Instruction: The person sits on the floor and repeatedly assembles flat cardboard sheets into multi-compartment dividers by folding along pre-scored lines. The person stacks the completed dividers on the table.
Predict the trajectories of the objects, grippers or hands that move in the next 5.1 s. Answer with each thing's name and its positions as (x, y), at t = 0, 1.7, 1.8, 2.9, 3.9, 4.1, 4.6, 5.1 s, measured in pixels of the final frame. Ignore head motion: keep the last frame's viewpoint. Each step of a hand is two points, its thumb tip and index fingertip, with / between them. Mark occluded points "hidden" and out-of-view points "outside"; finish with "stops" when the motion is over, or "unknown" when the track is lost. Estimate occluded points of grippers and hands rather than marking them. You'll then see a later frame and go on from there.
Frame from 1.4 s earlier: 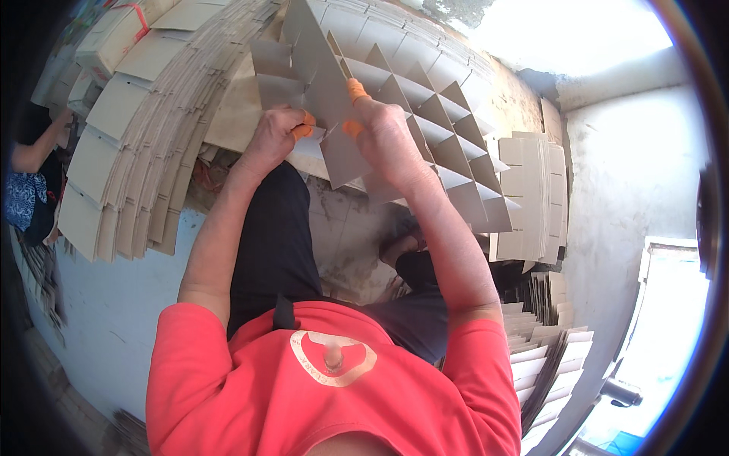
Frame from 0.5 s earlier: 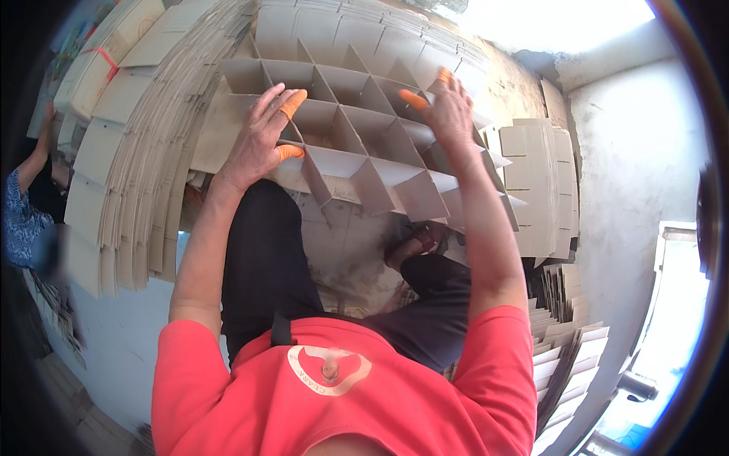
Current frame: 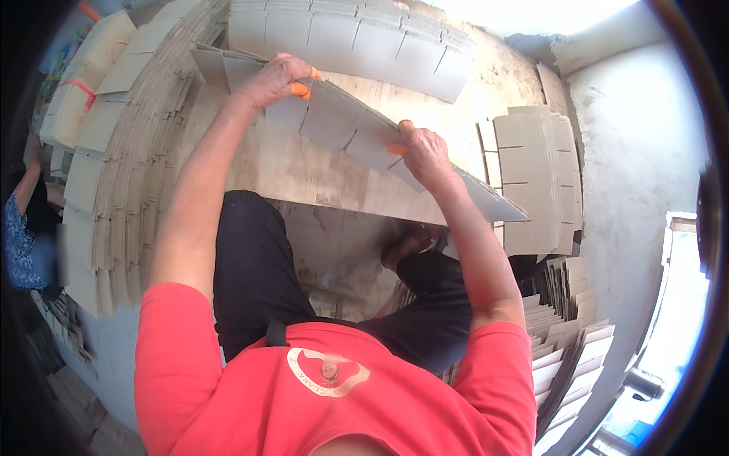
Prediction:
short slotted cardboard strip: (525, 182) (540, 163) (550, 166) (507, 95) (503, 102) (501, 100) (500, 102) (481, 93)
long slotted cardboard strip: hidden (376, 54) (376, 54) (362, 48) (368, 49) (374, 60) (393, 90) (396, 109)
left hand: (300, 96)/(315, 78) (278, 140)/(277, 121) (284, 138)/(282, 120) (401, 46)/(411, 34) (401, 48)/(407, 39) (401, 57)/(410, 55) (416, 95)/(424, 97) (437, 124)/(446, 122)
right hand: (400, 146)/(407, 140) (550, 212)/(564, 215) (555, 211)/(567, 216) (498, 132)/(529, 114) (498, 135)/(529, 117) (496, 134)/(529, 116) (496, 134)/(529, 114) (476, 140)/(503, 111)

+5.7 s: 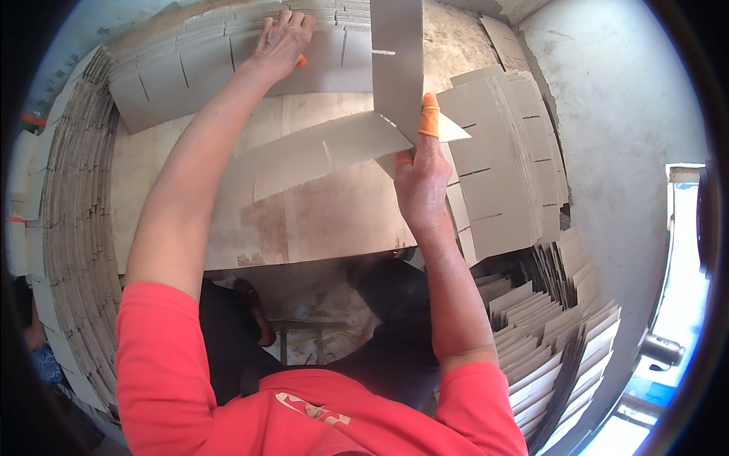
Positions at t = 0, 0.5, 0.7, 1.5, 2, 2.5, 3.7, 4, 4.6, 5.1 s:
short slotted cardboard strip: (399, 68) (395, 72) (396, 72) (392, 87) (390, 80) (385, 79) (387, 86) (384, 95) (393, 107) (397, 137)
long slotted cardboard strip: (313, 157) (311, 169) (311, 174) (306, 176) (314, 173) (307, 178) (309, 193) (307, 204) (311, 218) (316, 236)
long slotted cardboard strip: (251, 68) (260, 81) (262, 83) (288, 105) (313, 107) (305, 112) (306, 118) (304, 129) (305, 137) (303, 159)
long slotted cardboard strip: hidden hidden (237, 64) (237, 64) (237, 64) (241, 64) (247, 67) (253, 68) (263, 76) (263, 97)
left hand: (299, 52)/(305, 26) (305, 54)/(310, 53) (305, 57)/(308, 60) (350, 96)/(341, 76) (302, 51)/(305, 24) (294, 44)/(302, 23) (306, 33)/(315, 21) (308, 34)/(314, 22) (318, 52)/(321, 40) (316, 81)/(317, 72)
right hand: (410, 147)/(437, 95) (408, 150)/(435, 93) (412, 154)/(438, 96) (404, 162)/(420, 109) (407, 163)/(418, 106) (407, 169)/(417, 109) (415, 179)/(423, 119) (409, 184)/(421, 125) (415, 196)/(429, 136) (431, 210)/(428, 164)

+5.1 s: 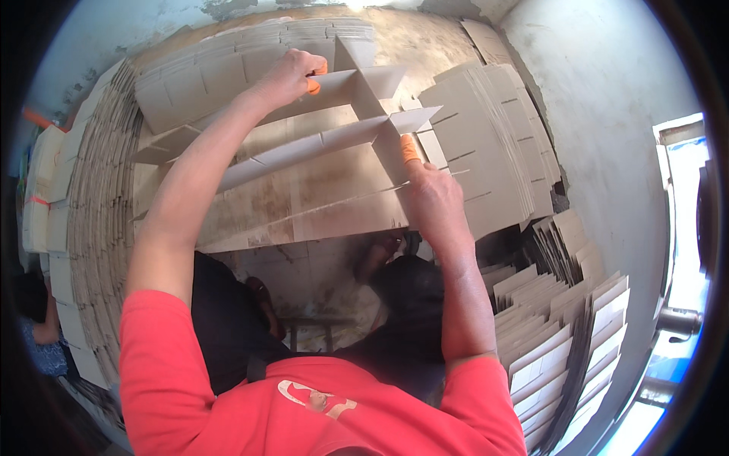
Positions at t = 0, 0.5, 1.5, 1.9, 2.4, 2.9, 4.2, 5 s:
short slotted cardboard strip: (376, 120) (395, 164) stops
long slotted cardboard strip: (313, 209) (317, 211) (302, 210) (293, 215) stops
long slotted cardboard strip: (302, 148) (271, 156) stops
long slotted cardboard strip: (268, 105) (257, 117) stops
short slotted cardboard strip: (481, 142) (481, 142) (534, 129) (382, 162) (366, 153) (360, 152) (362, 147) (334, 152)
left hand: (310, 85)/(310, 78) (277, 124)/(276, 85) (279, 216)/(276, 197) (294, 215)/(290, 199) (297, 212)/(294, 199) (311, 207)/(309, 195) stops
right hand: (415, 183)/(407, 142) (475, 173)/(507, 150) (540, 167)/(550, 175) (449, 184)/(459, 148) (424, 182)/(428, 141) (420, 177)/(421, 134) (421, 172)/(420, 129) (381, 196)/(372, 170)

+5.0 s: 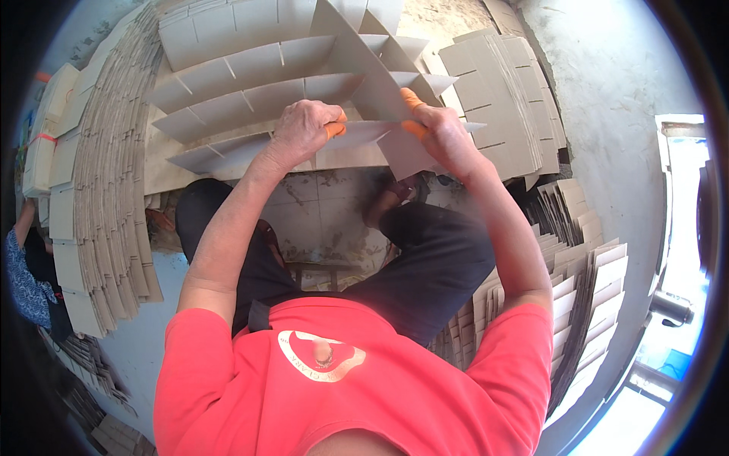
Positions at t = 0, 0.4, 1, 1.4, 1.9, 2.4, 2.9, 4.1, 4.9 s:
long slotted cardboard strip: (319, 139) (331, 137) (333, 138) (327, 139) (318, 139) (321, 140) (318, 139) (329, 138) (334, 138)
short slotted cardboard strip: (370, 82) (378, 96) stops
short slotted cardboard strip: (484, 105) (484, 105) (489, 101) (495, 97) (483, 54) (338, 76) (333, 75) (324, 97) (324, 97)
left hand: (341, 128)/(339, 123) (340, 137)/(339, 113) (319, 138)/(312, 108) (319, 138)/(309, 109) (307, 140)/(302, 121) (311, 134)/(306, 128) (316, 131)/(309, 127) (315, 135)/(314, 123) (304, 143)/(299, 119)
right hand: (410, 126)/(403, 102) (468, 106)/(478, 94) (516, 134)/(534, 132) (522, 126)/(530, 137) (507, 81)/(521, 66) (386, 95)/(397, 83) (380, 91)/(383, 53) (403, 96)/(401, 90) (505, 141)/(527, 134)

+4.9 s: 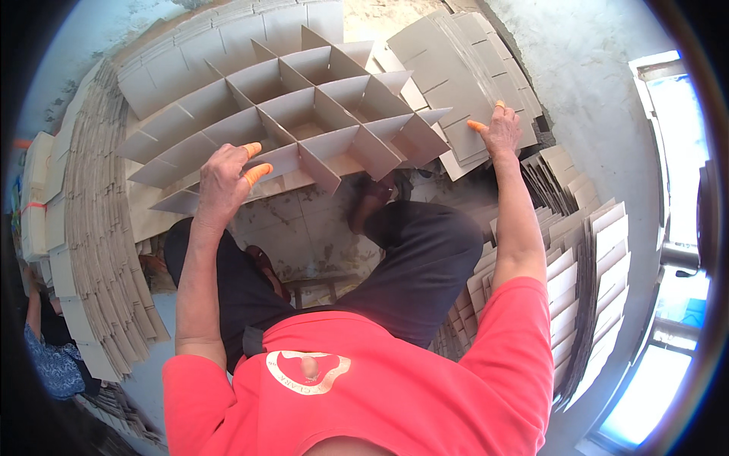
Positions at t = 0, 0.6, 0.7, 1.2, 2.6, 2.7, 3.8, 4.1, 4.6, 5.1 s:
long slotted cardboard strip: (294, 157) (282, 163) (279, 162) (263, 170) (281, 160) (280, 159) (277, 159) (255, 171) stops
short slotted cardboard strip: (444, 85) (465, 31) (380, 43) (227, 116) (221, 146) stops
short slotted cardboard strip: hidden hidden hidden (440, 90) (440, 90) (440, 90) (437, 36) (202, 117) (169, 136) (175, 148)
left hand: (266, 169)/(257, 146) (231, 184)/(219, 161) (226, 184)/(216, 163) (225, 179)/(220, 172) (216, 175)/(216, 165) (216, 176)/(216, 165) (198, 189)/(185, 168) (178, 197)/(166, 179) (181, 191)/(175, 187) (180, 187)/(176, 184)
right hand: (478, 122)/(500, 110) (471, 75)/(492, 46) (413, 88)/(433, 31) (272, 151)/(250, 102) (305, 126)/(299, 99) (349, 109)/(348, 87) (463, 77)/(480, 55) (260, 138)/(246, 89) (196, 153)/(178, 116) (201, 170)/(191, 153)

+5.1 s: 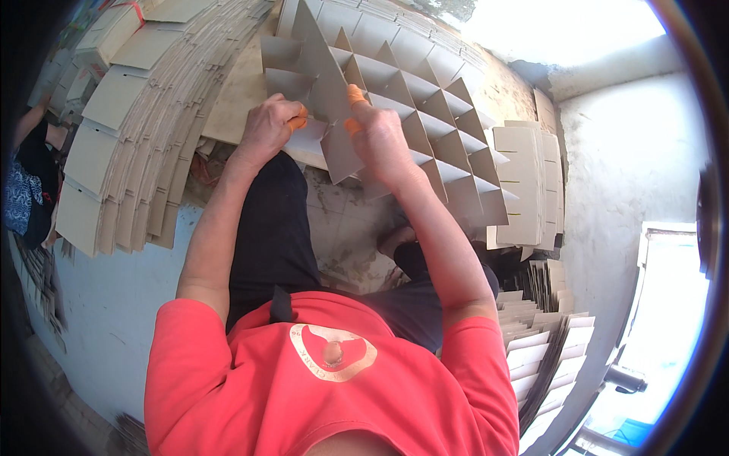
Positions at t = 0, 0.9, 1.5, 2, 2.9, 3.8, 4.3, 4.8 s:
short slotted cardboard strip: (370, 131) (365, 113) hidden hidden hidden hidden hidden hidden
short slotted cardboard strip: (328, 89) (315, 103) hidden hidden hidden hidden hidden hidden
cardboard divider grid: hidden (378, 117) (368, 125) (271, 8) hidden hidden hidden hidden
short slotted cardboard strip: (516, 185) (516, 185) (516, 185) (516, 185) (512, 178) (515, 118) (501, 108) (491, 102)
long slotted cardboard strip: hidden hidden (379, 48) (379, 48) (379, 48) (387, 51) (404, 84) (401, 99)
left hand: (303, 122)/(302, 116) (304, 125)/(319, 81) (322, 90)/(337, 71) (191, 79)/(201, 54) (346, 88)/(347, 73) (430, 50)/(434, 46) (439, 91)/(444, 93) (449, 116)/(456, 117)
right hand: (353, 125)/(353, 106) (409, 94)/(438, 76) (409, 150)/(409, 140) (507, 163)/(520, 147) (521, 215)/(535, 215) (511, 138)/(529, 133) (503, 131)/(524, 121) (486, 133)/(507, 118)

